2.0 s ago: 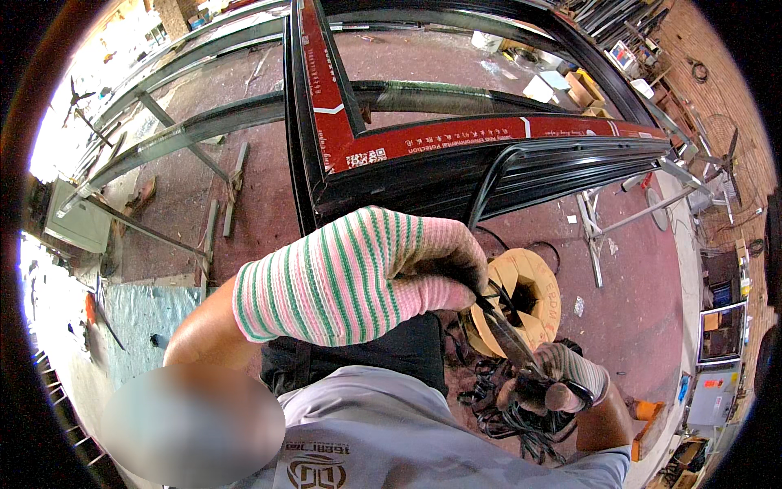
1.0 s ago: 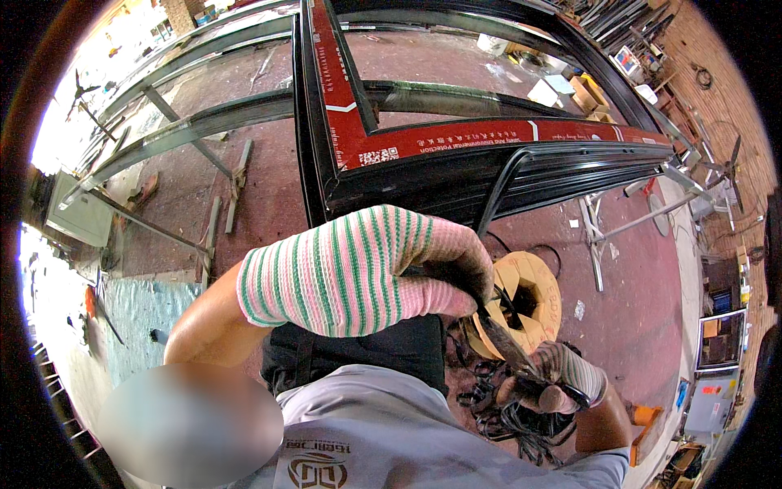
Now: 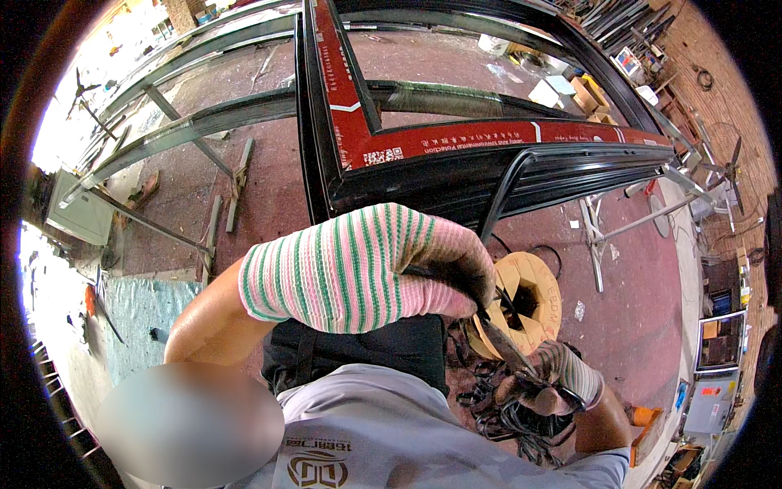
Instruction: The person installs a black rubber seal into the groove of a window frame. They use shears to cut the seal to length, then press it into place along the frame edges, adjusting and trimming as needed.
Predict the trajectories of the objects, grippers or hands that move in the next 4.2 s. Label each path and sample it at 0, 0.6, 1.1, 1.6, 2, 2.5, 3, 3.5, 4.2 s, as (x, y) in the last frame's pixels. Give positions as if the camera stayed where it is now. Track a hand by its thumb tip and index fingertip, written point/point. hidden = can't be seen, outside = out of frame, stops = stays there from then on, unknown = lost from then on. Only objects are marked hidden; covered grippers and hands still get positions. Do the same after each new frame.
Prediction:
metal shears: (519, 356) (518, 360) (519, 361) (507, 376) (492, 372) (436, 293) hidden hidden hidden
cut length of black rubber seal: (491, 216) (491, 216) (491, 217) (489, 217) (482, 218) (493, 175) stops
left hand: (465, 314)/(484, 295) (467, 316)/(482, 300) (464, 315)/(480, 299) (461, 316)/(479, 297) (445, 304)/(474, 283) (339, 325)/(355, 295) (341, 301)/(344, 293) (363, 310)/(366, 304) (377, 331)/(380, 323)
right hand: (516, 402)/(504, 385) (519, 404)/(501, 380) (518, 407)/(502, 388) (510, 418)/(496, 380) (481, 394)/(483, 370) (423, 320)/(441, 302) (397, 249)/(398, 235) (378, 236)/(377, 221) (388, 304)/(382, 288)

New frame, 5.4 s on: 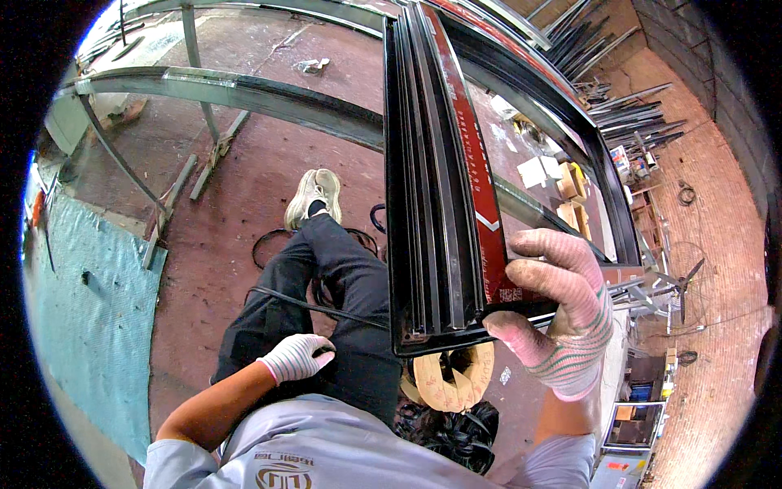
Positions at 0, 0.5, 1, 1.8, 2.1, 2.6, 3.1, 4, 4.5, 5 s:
right hand: (481, 333)/(519, 272) (484, 338)/(514, 250) (482, 353)/(512, 236) (483, 354)/(502, 226) (493, 357)/(493, 229) (492, 339)/(511, 221) (503, 328)/(515, 261) (527, 318)/(535, 257) (543, 309)/(548, 258) (550, 296)/(552, 255)

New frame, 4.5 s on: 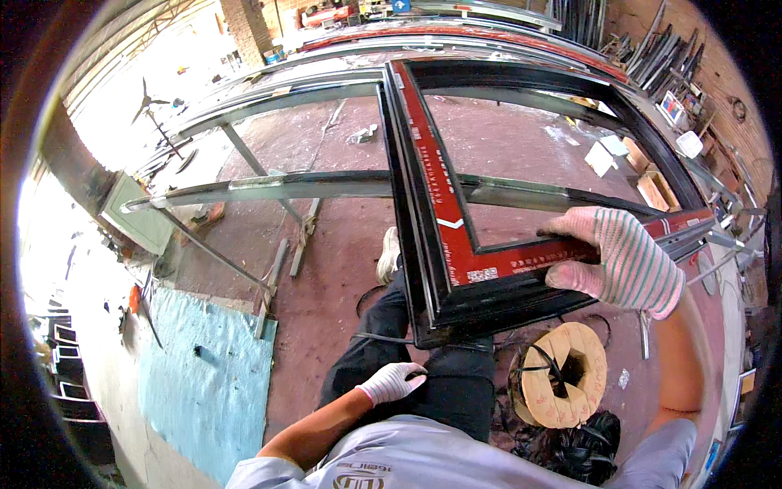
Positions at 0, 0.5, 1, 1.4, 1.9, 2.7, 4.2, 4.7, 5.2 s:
black window frame with red tape: (528, 169) (522, 169) (518, 170) (523, 172) (515, 169) (493, 186) (435, 181) stops
long black rubber seal strip: (384, 339) (384, 339) (384, 339) (384, 339) (384, 339) (384, 339) (419, 373) (395, 362) (368, 372)
left hand: (425, 378)/(425, 373) (425, 377)/(424, 372) (424, 378)/(423, 372) (423, 378)/(422, 372) (384, 399)/(398, 393) (431, 221)/(402, 214) (373, 339)/(392, 345) (272, 320)/(286, 318) (219, 323)/(233, 324)
right hand: (554, 284)/(555, 234) (565, 271)/(565, 230) (590, 261)/(589, 227) (636, 247)/(638, 213) (633, 230)/(629, 216) (625, 284)/(603, 218) (447, 386)/(443, 372) (550, 371)/(552, 364) (555, 370)/(558, 364)

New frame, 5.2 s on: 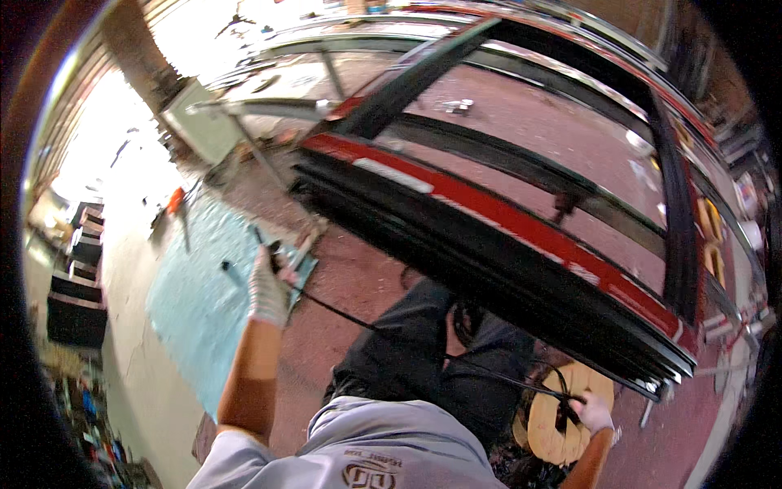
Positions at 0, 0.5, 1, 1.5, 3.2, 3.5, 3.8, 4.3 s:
metal shears: hidden (547, 233) (547, 233) hidden (526, 437) stops
long black rubber seal strip: (409, 344) (461, 346) (445, 337) (456, 354) (488, 389) stops
left hand: (267, 242)/(281, 248) (405, 305)/(416, 315) (440, 347)/(456, 329) (457, 361)/(463, 353) (511, 402)/(501, 398) stops
right hand: (573, 405)/(577, 400) (542, 326)/(555, 310) (500, 294)/(511, 286) (503, 321)/(514, 317) (509, 467)/(504, 469) (513, 469)/(504, 469) (505, 476)/(498, 467) (514, 471)/(496, 470)

